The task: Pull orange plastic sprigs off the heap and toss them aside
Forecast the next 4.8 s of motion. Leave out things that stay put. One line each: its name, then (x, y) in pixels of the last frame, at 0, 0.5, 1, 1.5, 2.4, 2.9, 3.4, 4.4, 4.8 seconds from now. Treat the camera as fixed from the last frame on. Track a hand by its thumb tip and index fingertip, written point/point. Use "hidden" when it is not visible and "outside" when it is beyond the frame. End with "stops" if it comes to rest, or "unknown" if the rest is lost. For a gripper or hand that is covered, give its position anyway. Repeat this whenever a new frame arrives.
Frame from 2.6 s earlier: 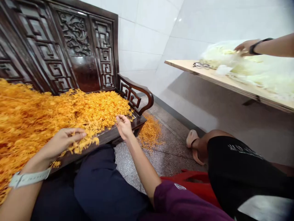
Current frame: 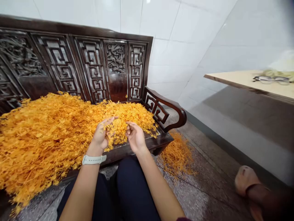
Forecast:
orange plastic branched sprig: (116, 128) (114, 135) (90, 122) (97, 123) (112, 124) (113, 138) (109, 128) (116, 124) (101, 122)
small orange plastic floret: hidden hidden hidden hidden hidden hidden hidden (132, 127) (129, 150)
left hand: (115, 122)/(115, 122) (117, 125)/(115, 130) (93, 122)/(89, 126) unknown
right hand: (131, 123)/(128, 123) (125, 127)/(125, 132) (144, 131)/(140, 139) (136, 108)/(129, 116) (127, 129)/(130, 127) (151, 116)/(153, 120) (137, 105)/(128, 107) (129, 127)/(129, 125) (127, 147)/(126, 149)

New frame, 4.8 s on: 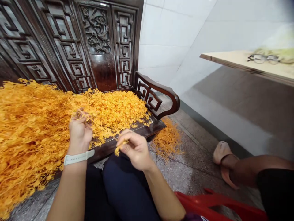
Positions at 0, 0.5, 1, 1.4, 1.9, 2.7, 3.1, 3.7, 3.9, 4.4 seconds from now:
orange plastic branched sprig: (84, 115) (87, 111) (92, 109) (103, 113) (113, 118) (105, 113) (95, 111) (100, 106) (89, 111) (85, 118)
small orange plastic floret: hidden hidden hidden hidden hidden (225, 140) (130, 37) hidden hidden hidden
left hand: (92, 116)/(84, 111) (92, 109)/(89, 107) (96, 110)/(93, 109) (110, 106)/(106, 107) (115, 109)/(113, 111) (110, 111)/(107, 105) (103, 108)/(98, 105) (105, 107)/(104, 109) (94, 104)/(94, 108) (80, 104)/(82, 107)
right hand: (118, 144)/(117, 146) (103, 217)/outside unknown

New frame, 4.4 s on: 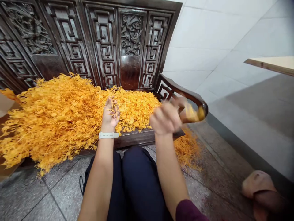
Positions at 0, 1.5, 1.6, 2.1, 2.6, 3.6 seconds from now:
orange plastic branched sprig: (114, 108) (105, 108) (105, 108) (108, 109) (114, 104) (97, 103)
small orange plastic floret: hidden hidden hidden hidden (136, 125) (171, 65)
left hand: (113, 96)/(113, 99) (103, 99)/(102, 99) (104, 100)/(103, 101) (104, 100)/(103, 100) (115, 97)/(116, 101) (97, 100)/(99, 105)

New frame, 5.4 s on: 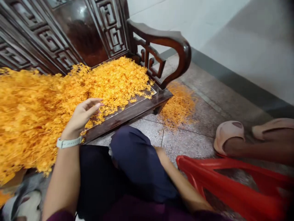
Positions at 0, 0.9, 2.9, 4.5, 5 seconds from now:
left hand: (102, 104)/(102, 100) (65, 111)/(67, 111) unknown

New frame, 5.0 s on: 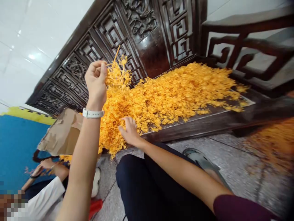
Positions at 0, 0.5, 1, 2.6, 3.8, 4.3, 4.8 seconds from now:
orange plastic branched sprig: (117, 72) (183, 106) (194, 118) (204, 122) (200, 113) (196, 111) (191, 108)
left hand: (106, 63)/(105, 65) (180, 94)/(172, 91) (188, 108)/(179, 107) (198, 115)/(194, 112) (182, 118)/(194, 108) (179, 119)/(191, 107) (176, 115)/(179, 104)
right hand: (120, 125)/(122, 119) (181, 84)/(191, 91) (192, 105)/(204, 110) (204, 108)/(217, 111) (216, 113)/(227, 107) (214, 110)/(223, 108) (214, 103)/(226, 101)

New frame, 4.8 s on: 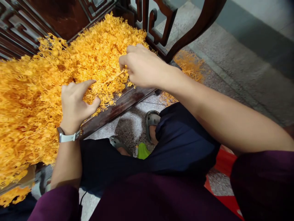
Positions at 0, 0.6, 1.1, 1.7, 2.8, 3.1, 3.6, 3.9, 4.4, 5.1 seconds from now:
orange plastic branched sprig: (107, 87) (100, 90) (101, 96) (112, 102) (124, 131) (124, 136) (119, 121) (104, 116) (105, 140) (124, 139)
left hand: (98, 99)/(96, 83) (86, 95)/(85, 79) (100, 103)/(96, 83) (95, 91)/(99, 97) (119, 131)/(115, 138) (121, 134)/(117, 140) (111, 122)/(112, 127) (87, 110)/(98, 114) (91, 114)/(103, 121) (119, 134)/(117, 141)
right hand: (124, 78)/(129, 74) (127, 77)/(126, 67) (118, 76)/(104, 58) (100, 95)/(83, 59) (119, 94)/(119, 91) unknown

